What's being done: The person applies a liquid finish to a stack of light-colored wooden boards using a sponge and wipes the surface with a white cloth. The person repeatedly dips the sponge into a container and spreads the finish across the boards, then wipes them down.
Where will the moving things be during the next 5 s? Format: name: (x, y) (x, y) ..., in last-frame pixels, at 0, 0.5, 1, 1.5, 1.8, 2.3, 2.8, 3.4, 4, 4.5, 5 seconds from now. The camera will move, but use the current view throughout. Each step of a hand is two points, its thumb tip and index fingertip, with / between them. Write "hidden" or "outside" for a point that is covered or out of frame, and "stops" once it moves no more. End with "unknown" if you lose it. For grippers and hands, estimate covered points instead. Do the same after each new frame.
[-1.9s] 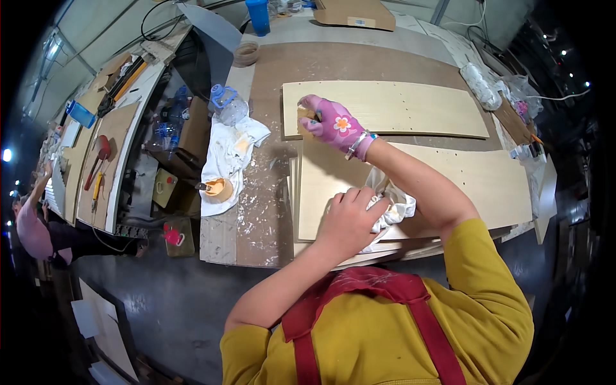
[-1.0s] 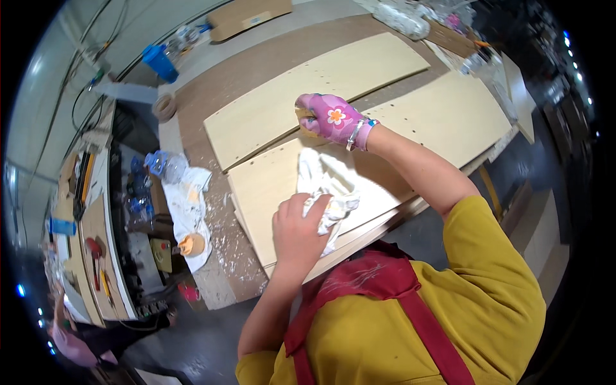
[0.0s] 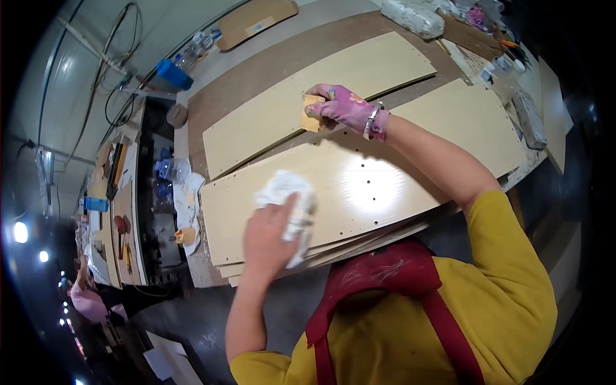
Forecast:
yellow sponge: (311, 114) (263, 147) (320, 126) (401, 97) (448, 85) (489, 76) (495, 117) (499, 115) (498, 113) (506, 97) (490, 87)
crumpled white cloth: (288, 207) (247, 220) (248, 222) (315, 195) (351, 178) (350, 182) (248, 177) (282, 112) (183, 192) (423, 100) (423, 104)
light wooden board with drilled holes: (368, 179) (368, 179) (368, 179) (368, 179) (368, 179) (368, 179) (368, 179) (361, 175) (362, 177) (345, 176) (339, 175)
left hand: (294, 231)/(293, 203) (259, 235)/(250, 218) (253, 231)/(246, 219) (318, 205)/(313, 190) (355, 187)/(350, 173) (352, 190)/(347, 175) (263, 175)/(249, 173) (265, 110)/(275, 109) (173, 185)/(165, 192) (422, 97)/(415, 88) (422, 95)/(416, 87)
right hand: (305, 111)/(306, 102) (260, 147)/(254, 135) (316, 126)/(307, 113) (401, 97)/(388, 85) (448, 84)/(434, 73) (489, 78)/(479, 63) (501, 110)/(492, 99) (508, 109)/(499, 98) (507, 107)/(497, 95) (517, 97)/(509, 89) (494, 82)/(488, 78)

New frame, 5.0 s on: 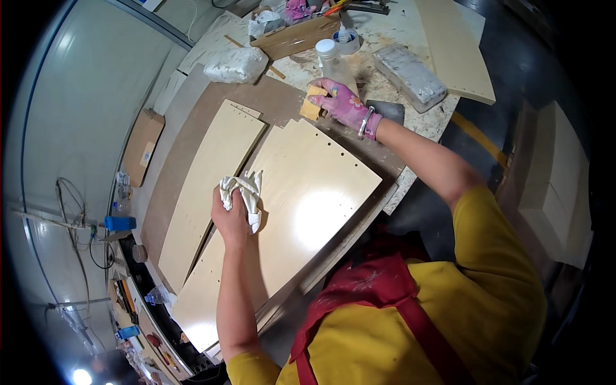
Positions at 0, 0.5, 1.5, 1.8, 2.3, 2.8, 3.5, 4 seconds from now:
yellow sponge: (313, 103) (316, 113) (390, 176) (341, 230) (365, 208) (271, 292) (228, 330) (224, 339)
crumpled white cloth: (244, 194) (243, 194) (242, 190) (244, 188) (195, 280) (194, 281) (194, 284) (176, 304)
light wooden board with drilled holes: (245, 260) (245, 264) (238, 255) (239, 252) (235, 248) (236, 242) (244, 232) (262, 217)
left hand: (235, 190)/(230, 184) (236, 191)/(228, 184) (235, 185)/(230, 177) (236, 182)/(233, 175) (191, 283)/(188, 274) (193, 284)/(186, 276) (189, 284)/(181, 272) (176, 304)/(170, 296)
right hand: (310, 97)/(310, 90) (310, 112)/(313, 97) (387, 181)/(396, 159) (335, 236)/(342, 220) (361, 210)/(375, 190) (274, 302)/(269, 289) (231, 336)/(225, 327) (221, 342)/(222, 333)

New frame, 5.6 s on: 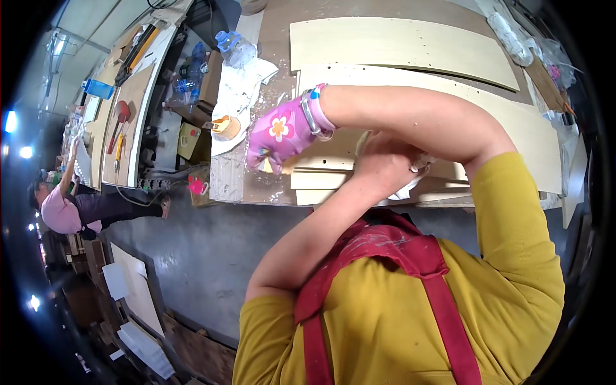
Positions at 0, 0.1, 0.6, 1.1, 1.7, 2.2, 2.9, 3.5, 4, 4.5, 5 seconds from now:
yellow sponge: (277, 166) (268, 153) (275, 118) (300, 46) (275, 174) (378, 150) (480, 131) (476, 137) (473, 128) (523, 157) (535, 174)
crumpled white cloth: (409, 175) (410, 174) (411, 159) (414, 146) (416, 173) (412, 175) (259, 144) (285, 77) (314, 74) (466, 91) (534, 115)
light wooden board with drilled holes: (445, 130) (445, 129) (445, 138) (445, 133) (441, 115) (444, 120) (448, 130) (461, 139) (453, 124) stops
left hand: (425, 164)/(421, 144) (427, 162)/(425, 143) (422, 165)/(423, 143) (420, 170)/(425, 143) (424, 163)/(430, 141) (427, 162)/(421, 137) (260, 131)/(250, 119) (291, 71)/(285, 54) (325, 69)/(324, 57) (478, 89)/(474, 81) (542, 117)/(539, 109)
right hand: (274, 162)/(259, 166) (278, 154)/(261, 159) (287, 117)/(267, 124) (299, 50)/(286, 43) (289, 174)/(270, 167) (278, 165)/(266, 159) (491, 128)/(484, 120) (485, 127)/(481, 121) (477, 124)/(476, 115) (527, 154)/(524, 143) (536, 183)/(531, 176)

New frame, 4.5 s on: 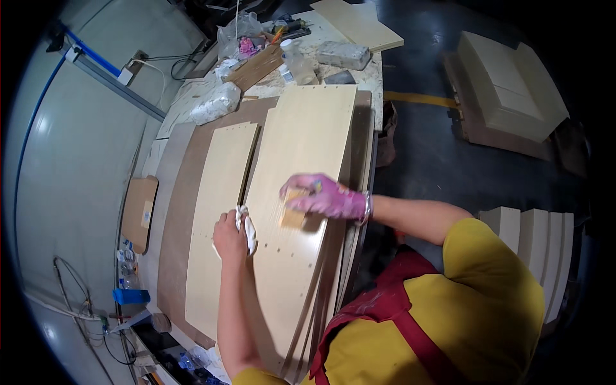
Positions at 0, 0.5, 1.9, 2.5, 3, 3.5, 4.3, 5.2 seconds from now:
yellow sponge: (294, 209) (317, 176) (363, 56) (303, 101) (313, 91) (314, 70) (300, 74) (289, 83)
crumpled white cloth: (244, 229) (277, 114) (374, 97) (353, 110) (305, 272) outside (223, 364) (220, 362)
light wooden board with drilled holes: (279, 248) (279, 248) (279, 248) (284, 257) (279, 251) (296, 229) (300, 241) (313, 275)
left hand: (243, 215)/(237, 215) (278, 103)/(271, 103) (382, 109)/(385, 97) (364, 124)/(348, 103) (324, 275)/(299, 269) outside (205, 367)/(208, 361) (213, 356)/(213, 356)
right hand: (288, 207)/(281, 200) (326, 182)/(320, 183) (369, 45)/(358, 47) (300, 85)/(293, 95) (314, 76)/(302, 80) (319, 68)/(312, 66) (308, 74)/(295, 70) (292, 76)/(284, 73)

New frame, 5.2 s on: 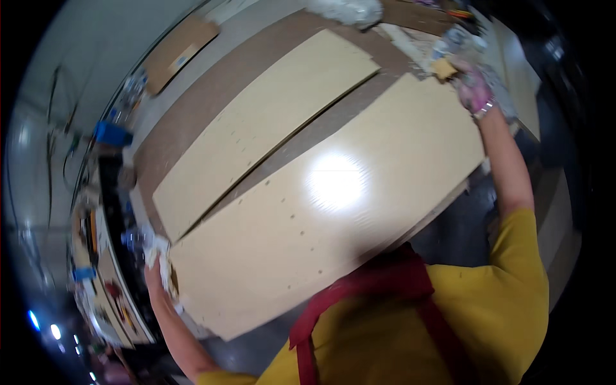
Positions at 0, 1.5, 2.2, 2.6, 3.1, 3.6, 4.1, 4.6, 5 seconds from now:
yellow sponge: (443, 68) (500, 140) (505, 122) (511, 135) (447, 178) (499, 157) (534, 141) (556, 129) (546, 137)
crumpled white cloth: (162, 262) hidden hidden (188, 341) (422, 185) (481, 82) (548, 74) (540, 100) (527, 113)
light wooden board with drilled holes: (298, 229) (307, 210) (305, 204) (296, 204) (296, 204) (289, 200) (292, 215) (305, 195) (310, 194)
left hand: (159, 254)/(159, 250) (133, 223)/(137, 216) (134, 223)/(141, 214) (139, 271)/(149, 253) (396, 184)/(406, 147) (343, 270)/(346, 252) (369, 254)/(349, 266) (344, 231)/(311, 230) (333, 230)/(306, 234)
right hand: (452, 68)/(448, 56) (510, 137)/(498, 125) (520, 127)/(513, 117) (529, 127)/(513, 114) (441, 185)/(428, 157) (484, 112)/(497, 87) (543, 97)/(532, 78) (559, 122)/(545, 105) (552, 138)/(541, 119)

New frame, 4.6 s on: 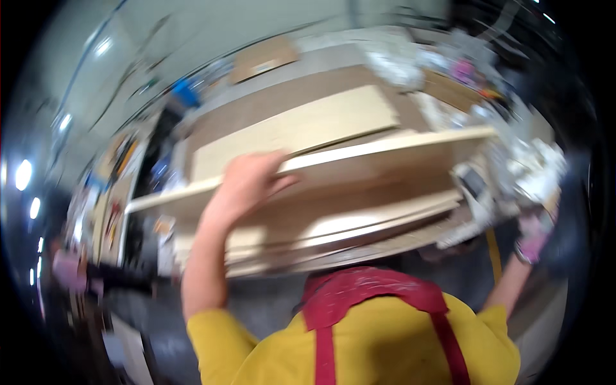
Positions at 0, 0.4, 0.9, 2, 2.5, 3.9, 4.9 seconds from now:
yellow sponge: (551, 202) (532, 204) hidden (491, 256) (459, 236) (437, 129) (476, 208)
crumpled white cloth: (537, 171) (515, 178) (515, 175) (478, 227) (441, 208) (326, 171) (328, 169)
light wooden board with drilled holes: (303, 193) (306, 190) (286, 201) (274, 133) (282, 129) stops
left hand: (296, 179)/(278, 168) (292, 180)/(274, 169) (312, 170)/(286, 162) (287, 98)/(280, 99) (304, 89)/(308, 81) (332, 190)/(330, 167) (330, 184)/(332, 161)
right hand: (554, 193)/(544, 177) (540, 205)/(530, 185) (531, 202)/(532, 189) (472, 245)/(489, 232) (471, 225)/(463, 208) (437, 129)/(433, 120) (477, 207)/(474, 194)

